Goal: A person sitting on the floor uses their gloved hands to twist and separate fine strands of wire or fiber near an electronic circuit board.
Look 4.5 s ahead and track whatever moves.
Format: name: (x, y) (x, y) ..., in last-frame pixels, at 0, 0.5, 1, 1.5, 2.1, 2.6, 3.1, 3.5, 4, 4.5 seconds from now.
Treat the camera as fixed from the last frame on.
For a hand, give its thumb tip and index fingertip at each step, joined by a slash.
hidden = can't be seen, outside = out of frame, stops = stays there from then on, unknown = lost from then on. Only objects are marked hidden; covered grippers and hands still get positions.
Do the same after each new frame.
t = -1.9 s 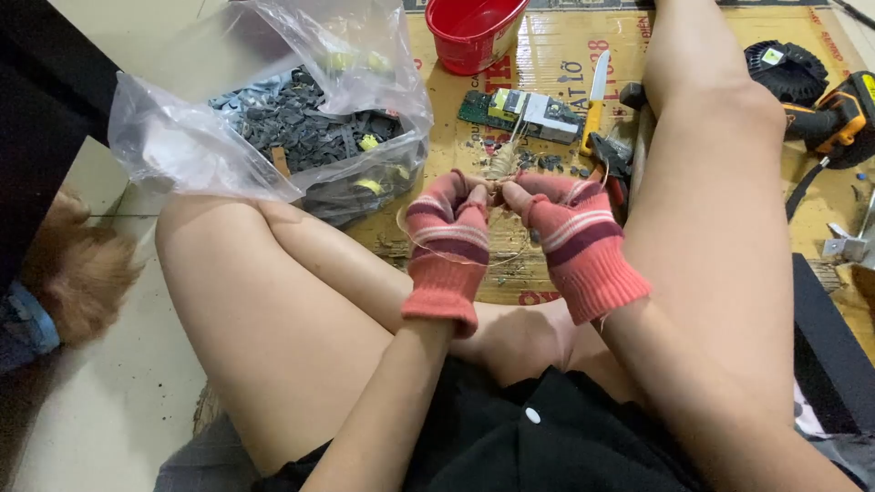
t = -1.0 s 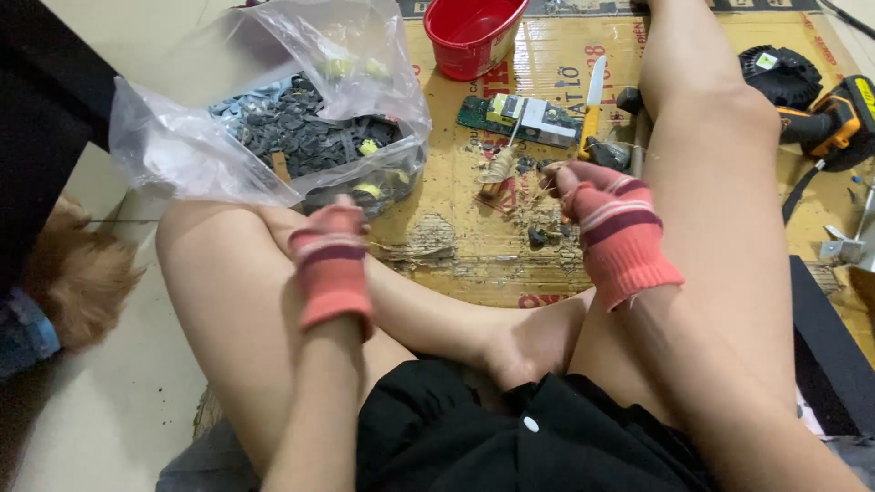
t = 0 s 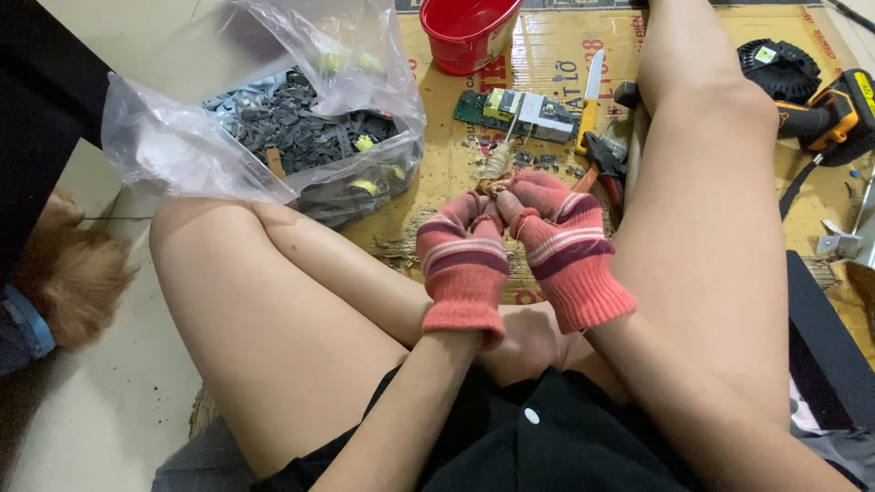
small copper wire coil: (495, 189) (496, 193) (498, 197) (486, 199) (584, 154) (514, 187) (513, 180) (504, 187) (499, 196) (505, 196)
left hand: (500, 205)/(497, 192) (490, 192)/(482, 180) (476, 194)/(475, 189) (451, 190)/(452, 186) (292, 205)/(281, 199) (486, 197)/(497, 190) (497, 218)/(516, 198) (505, 198)/(521, 196) (488, 193)/(491, 189) (473, 181)/(474, 182)
right hand: (487, 194)/(494, 190) (484, 198)/(495, 192) (490, 202)/(501, 196) (486, 202)/(484, 201) (582, 153)/(584, 151) (517, 189)/(508, 183) (508, 173)/(507, 173) (493, 192)/(502, 186) (491, 210)/(496, 198) (498, 206)/(499, 202)

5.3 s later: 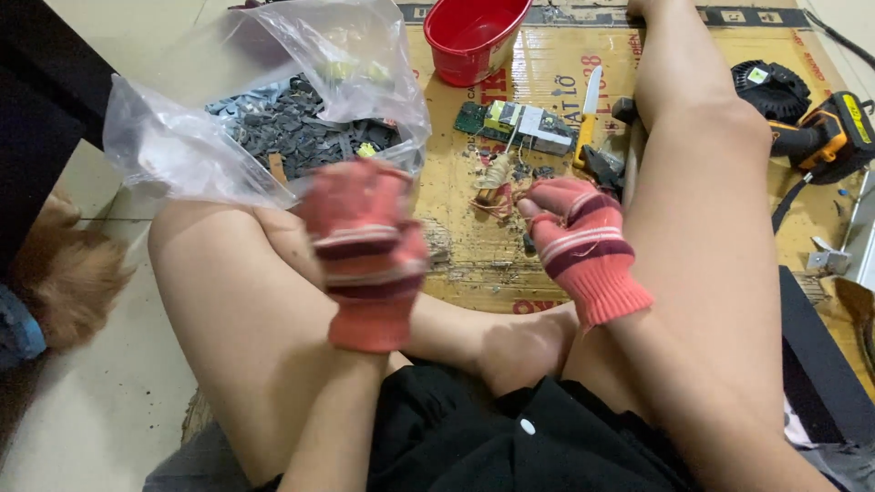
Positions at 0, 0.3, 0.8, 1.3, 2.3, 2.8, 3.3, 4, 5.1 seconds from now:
small copper wire coil: (521, 197) (517, 192) (495, 199) (501, 197) (533, 201) (519, 208) (511, 193) (499, 205) (487, 215)
left hand: (396, 218)/(370, 163) (488, 213)/(483, 212) (495, 208)/(503, 204) (494, 201)/(503, 187) (320, 191)/(380, 183) (438, 208)/(436, 187) (493, 222)/(505, 227) (499, 218)/(503, 212) (477, 204)/(473, 201)
right hand: (518, 204)/(514, 204) (519, 198)/(510, 187) (494, 200)/(493, 193) (490, 213)/(492, 203) (534, 197)/(530, 187) (523, 226)/(513, 209) (516, 198)/(514, 189) (503, 208)/(496, 201) (488, 216)/(484, 216)

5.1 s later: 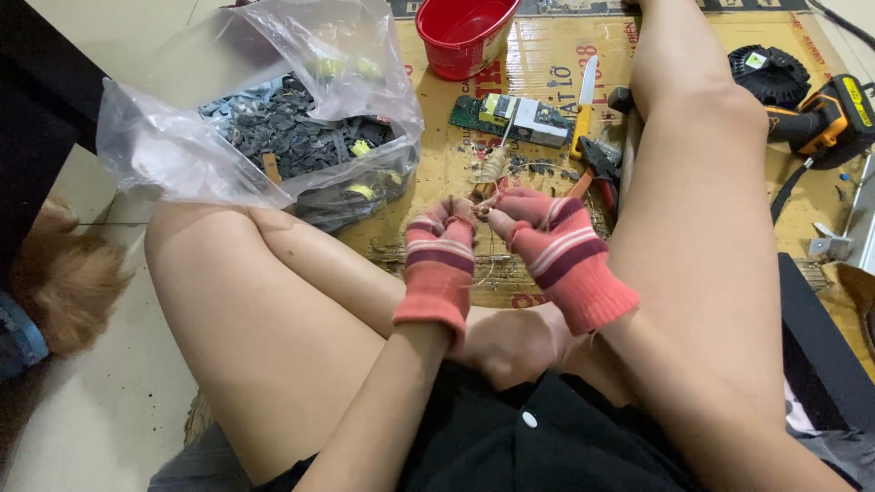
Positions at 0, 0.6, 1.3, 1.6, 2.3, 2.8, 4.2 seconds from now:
small copper wire coil: (481, 210) (480, 210) (479, 214) (477, 211) (531, 193) (514, 197) (493, 203)
left hand: (470, 199)/(468, 196) (471, 211)/(468, 212) (461, 196)/(455, 193) (405, 178)/(457, 196) (420, 193)/(414, 164) (490, 240)/(499, 209) (496, 216)/(506, 206)
right hand: (481, 211)/(478, 211) (480, 210)/(481, 216) (480, 211)/(477, 215) (486, 216)/(485, 216) (520, 201)/(523, 201) (512, 200)/(516, 204) (487, 208)/(495, 211)

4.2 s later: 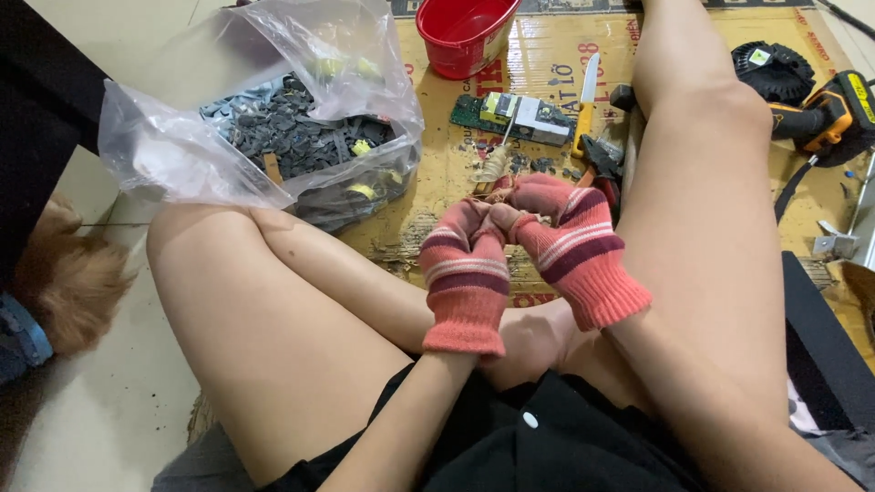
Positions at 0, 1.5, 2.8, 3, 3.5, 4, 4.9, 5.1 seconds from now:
small copper wire coil: (492, 201) (498, 197) (373, 87) (283, 33) outside outside outside outside
left hand: (496, 213)/(505, 204) (450, 186)/(471, 170) (345, 123)/(350, 117) (218, 32)/(240, 48) outside outside outside outside
right hand: (487, 206)/(495, 209) (510, 206)/(496, 208) (371, 85)/(370, 94) (299, 45)/(311, 55) outside outside outside outside

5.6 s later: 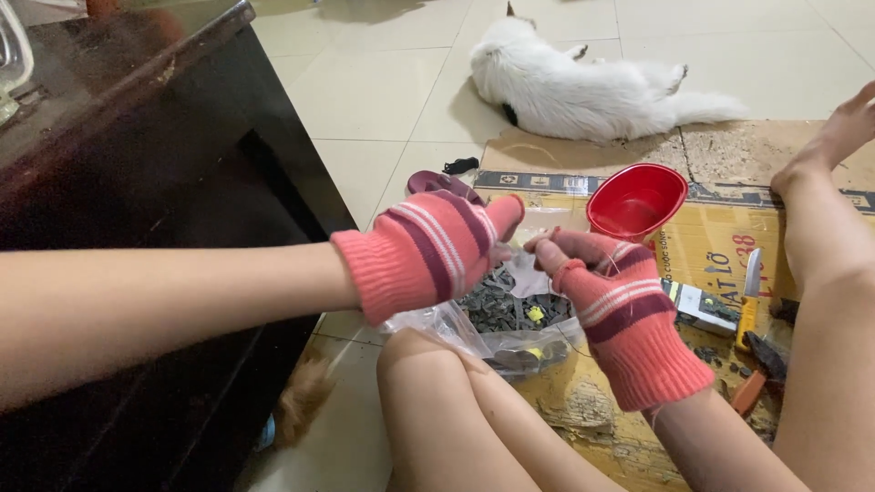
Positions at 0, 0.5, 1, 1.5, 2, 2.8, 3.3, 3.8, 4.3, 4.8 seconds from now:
small copper wire coil: (533, 242) (609, 251) (638, 287) (698, 334) (701, 371) (734, 413) (715, 428) (728, 396) (702, 404) (724, 395)
left hand: (491, 217)/(509, 222) (599, 275)/(611, 269) (640, 291)/(643, 287) (673, 358)/(676, 358) (722, 381)/(718, 372) (714, 412)/(738, 405) (641, 396)/(665, 388) (440, 352)/(430, 358) (651, 395)/(644, 394) (704, 410)/(707, 399)
right hand: (533, 241)/(536, 237) (608, 253)/(598, 243) (632, 296)/(626, 293) (703, 356)/(692, 344) (721, 391)/(704, 380) (726, 421)/(715, 425) (724, 442)/(701, 422) (731, 413)/(727, 398) (715, 420)/(699, 409) (731, 411)/(713, 389)

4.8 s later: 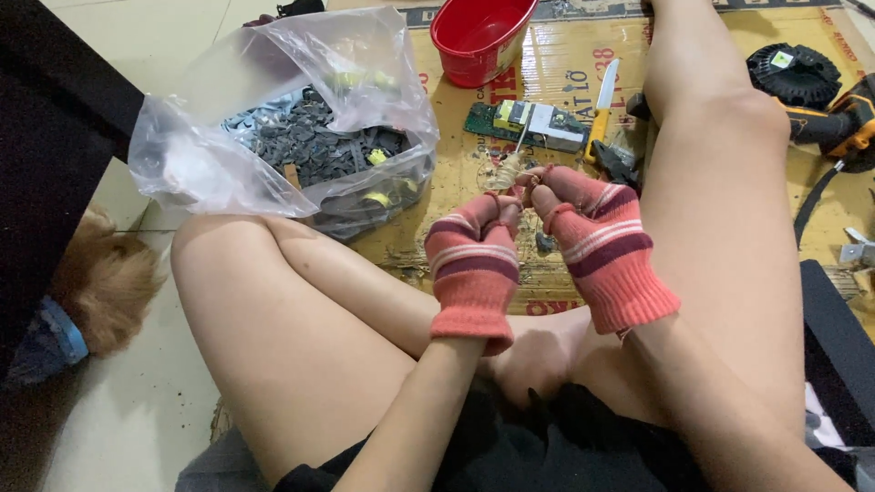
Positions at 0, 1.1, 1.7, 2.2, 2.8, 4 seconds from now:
small copper wire coil: (529, 179) (510, 196) (529, 190) (507, 206) (506, 206) (525, 198)
left hand: (515, 203)/(519, 192) (522, 204)/(526, 199) (405, 261)/(372, 247) (391, 201)/(379, 187) (483, 223)/(479, 219) (525, 219)/(523, 218)
right hand: (529, 190)/(518, 175) (513, 201)/(505, 202) (508, 210)/(508, 227) (506, 213)/(504, 217) (510, 213)/(502, 221) (529, 196)/(513, 184)

